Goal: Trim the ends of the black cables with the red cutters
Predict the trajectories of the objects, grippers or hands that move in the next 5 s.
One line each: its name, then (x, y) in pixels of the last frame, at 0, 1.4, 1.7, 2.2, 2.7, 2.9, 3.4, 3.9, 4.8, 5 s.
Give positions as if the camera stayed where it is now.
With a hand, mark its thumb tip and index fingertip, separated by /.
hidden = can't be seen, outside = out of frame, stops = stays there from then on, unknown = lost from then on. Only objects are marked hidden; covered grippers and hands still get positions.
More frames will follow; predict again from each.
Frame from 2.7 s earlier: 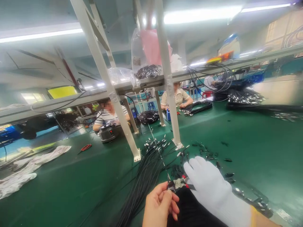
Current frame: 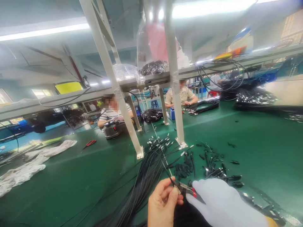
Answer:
red-handled cutters: (191, 191) (192, 182) (193, 182) (196, 190) (198, 191) (198, 191) (192, 172) (191, 174) (192, 201) (189, 205)
black cable: (170, 179) (176, 182) (177, 184) (177, 184) (178, 184) (179, 184) (170, 179) (168, 180) (187, 192) (186, 193)
left hand: (180, 187)/(176, 179) (185, 189)/(179, 187) (184, 193)/(181, 189) (184, 191)/(181, 189) (184, 194)/(182, 189) (184, 195)/(182, 190) (175, 187)/(175, 184) (177, 186)/(175, 181) (183, 189)/(188, 192) (195, 204)/(192, 207)
right hand: (191, 190)/(200, 197) (199, 175)/(197, 170) (198, 175)/(199, 176) (196, 193)/(208, 199) (202, 203)/(215, 204) (206, 206)/(216, 211) (194, 174)/(199, 176) (195, 176)/(201, 174) (195, 200)/(198, 191) (195, 206)/(196, 196)

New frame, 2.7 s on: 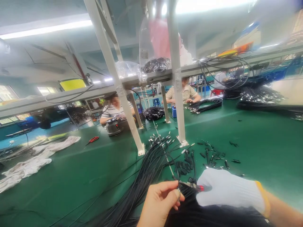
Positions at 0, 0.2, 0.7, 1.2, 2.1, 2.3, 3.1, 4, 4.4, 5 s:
red-handled cutters: (197, 187) (198, 187) (192, 169) (191, 171) (191, 197) (188, 200) (192, 183) (194, 191) stops
black cable: (178, 180) (179, 180) (170, 175) (168, 176) (186, 188) (186, 189) (164, 176) (172, 179) (171, 182) (174, 181)
left hand: (183, 189)/(182, 185) (183, 190)/(182, 186) (175, 182)/(175, 180) (176, 182)/(175, 177) (182, 185)/(187, 188) (194, 199)/(191, 202) (170, 175)/(169, 187) (190, 188)/(183, 190) (185, 195)/(181, 193) (189, 190)/(183, 188)
right hand: (201, 198)/(214, 200) (204, 201)/(214, 207) (194, 171)/(199, 173) (195, 173)/(201, 171) (194, 196)/(197, 187) (194, 202)/(196, 193) (186, 197)/(192, 204) (192, 194)/(198, 203) (189, 196)/(197, 205) (190, 193)/(197, 205)

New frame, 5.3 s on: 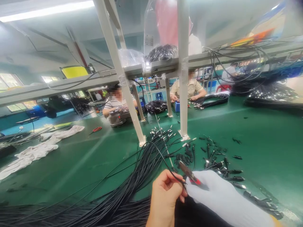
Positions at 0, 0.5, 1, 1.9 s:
red-handled cutters: (193, 178) (195, 169) (193, 174) (192, 179)
black cable: (171, 173) (176, 171) (173, 170) (165, 166)
left hand: (184, 184)/(181, 181) (188, 182)/(183, 176) (186, 178)/(180, 177) (180, 182)/(188, 186)
right hand: (185, 187)/(190, 196) (190, 184)/(198, 202) (186, 186)/(189, 193) (193, 182)/(197, 187)

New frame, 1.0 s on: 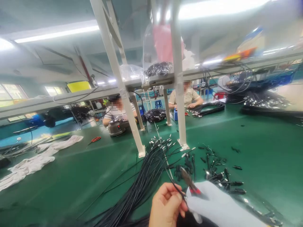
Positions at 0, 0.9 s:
red-handled cutters: (193, 187) (193, 193)
black cable: (172, 183) (165, 179)
left hand: (185, 192)/(179, 191) (180, 196)/(188, 201)
right hand: (186, 200)/(190, 209) (194, 196)/(198, 202)

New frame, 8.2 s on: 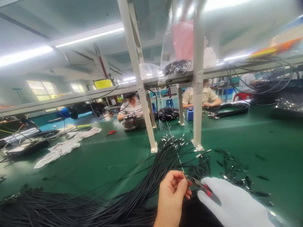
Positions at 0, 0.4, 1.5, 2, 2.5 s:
left hand: (189, 178)/(186, 179) (192, 179)/(188, 181) (188, 182)/(192, 174) (191, 183)/(182, 179) (188, 182)/(179, 174)
right hand: (201, 189)/(205, 193) (201, 192)/(207, 201) unknown

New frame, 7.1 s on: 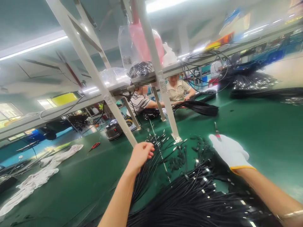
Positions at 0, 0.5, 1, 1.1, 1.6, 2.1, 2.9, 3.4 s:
red-handled cutters: (208, 137) (211, 133) (215, 130) (206, 133) (198, 141) (190, 152) (218, 131) (207, 139)
black cable: hidden (171, 179) (158, 157) (155, 151) (157, 153) (163, 158) (146, 166) (149, 168)
left hand: (153, 144)/(154, 148) (172, 184)/(173, 184) (147, 158)/(149, 158) (139, 157)/(141, 157) (137, 163)/(139, 161) (157, 168)/(156, 167) (159, 169)/(161, 168) (159, 168)/(159, 170)

